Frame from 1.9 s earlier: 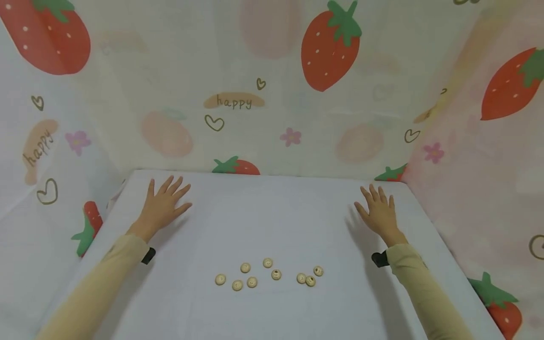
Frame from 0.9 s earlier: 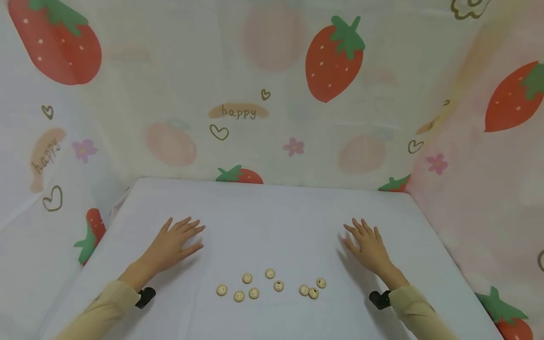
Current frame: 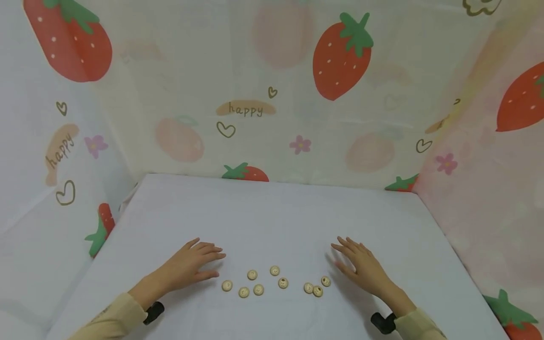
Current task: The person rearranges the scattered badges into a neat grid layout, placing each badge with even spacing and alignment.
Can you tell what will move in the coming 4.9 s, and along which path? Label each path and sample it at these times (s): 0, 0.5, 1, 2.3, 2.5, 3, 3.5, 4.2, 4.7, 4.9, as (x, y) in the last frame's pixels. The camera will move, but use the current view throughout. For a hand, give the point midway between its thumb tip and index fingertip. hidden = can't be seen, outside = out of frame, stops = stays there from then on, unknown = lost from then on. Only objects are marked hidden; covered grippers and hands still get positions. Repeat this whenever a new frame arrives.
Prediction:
round gold badge: (227, 285) (227, 285) (227, 286) (226, 281) (226, 277) (224, 262) (221, 248) (216, 230) (212, 220) (211, 217)
left hand: (223, 258) (227, 274) (228, 282) (228, 275) (228, 270) (225, 257) (223, 244) (219, 226) (215, 217) (213, 215)
right hand: (326, 249) (323, 262) (317, 270) (318, 275) stops

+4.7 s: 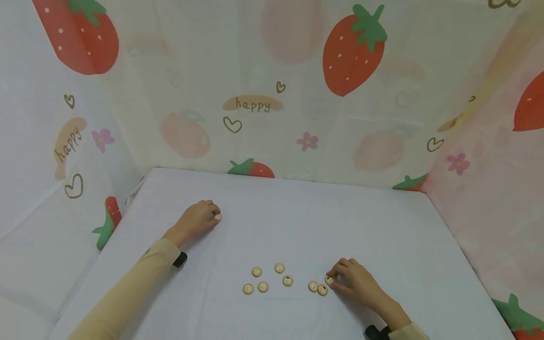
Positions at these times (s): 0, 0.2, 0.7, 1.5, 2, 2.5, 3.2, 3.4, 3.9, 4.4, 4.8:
round gold badge: (218, 216) (216, 213) (216, 207) stops
left hand: (220, 213) (219, 211) (218, 204) (216, 202) (216, 201) (218, 207) (225, 218) (227, 222) (234, 232) (240, 246) (246, 260)

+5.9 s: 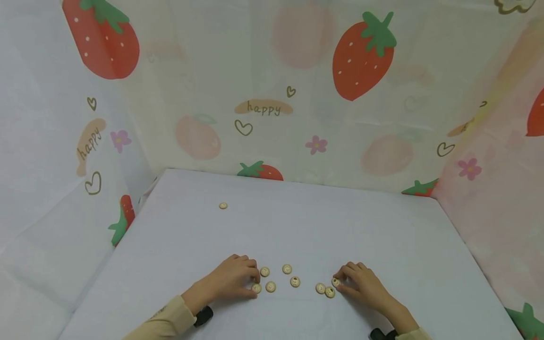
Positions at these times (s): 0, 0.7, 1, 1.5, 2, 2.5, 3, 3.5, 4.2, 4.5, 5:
round gold badge: (257, 288) (254, 283) (252, 277) (247, 258) (243, 236) (241, 226) (241, 218) (242, 211) stops
left hand: (256, 282) (254, 278) (252, 270) (248, 252) (244, 232) (242, 221) (241, 214) (243, 207) stops

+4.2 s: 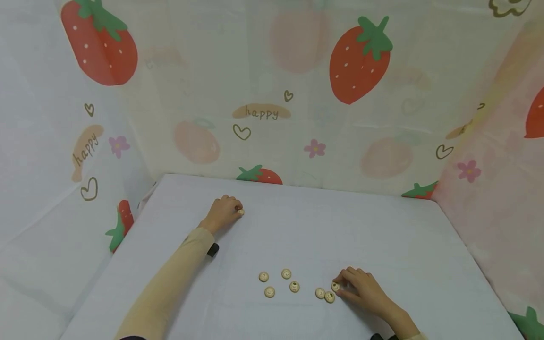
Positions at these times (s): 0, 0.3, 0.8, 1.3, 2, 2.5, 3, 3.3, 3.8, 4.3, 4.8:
left hand: (242, 208) (241, 208) (241, 209) (243, 211) (250, 222) (258, 237) (264, 252) (265, 257) (265, 263) (264, 270) (263, 272)

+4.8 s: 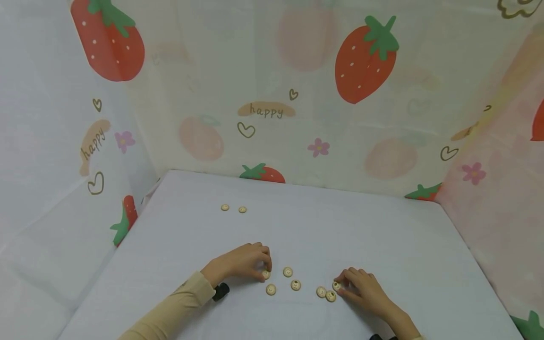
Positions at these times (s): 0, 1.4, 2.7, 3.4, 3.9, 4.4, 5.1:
round gold badge: (265, 274) (261, 253) (259, 225) (261, 217) (262, 213) stops
left hand: (265, 270) (262, 249) (258, 222) (260, 214) (261, 210) stops

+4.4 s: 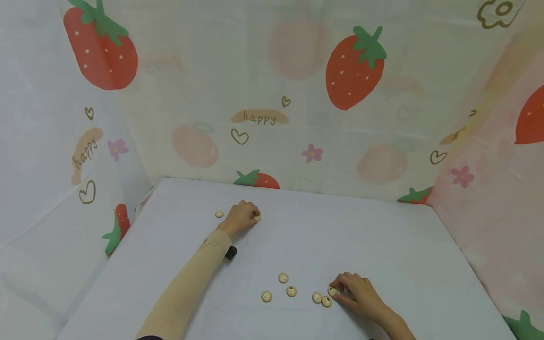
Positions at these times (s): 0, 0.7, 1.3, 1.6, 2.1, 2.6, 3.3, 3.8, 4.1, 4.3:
left hand: (256, 215) (257, 215) (259, 221) (259, 227) (262, 240) (263, 251) (267, 267) (267, 281) (265, 286) (264, 287)

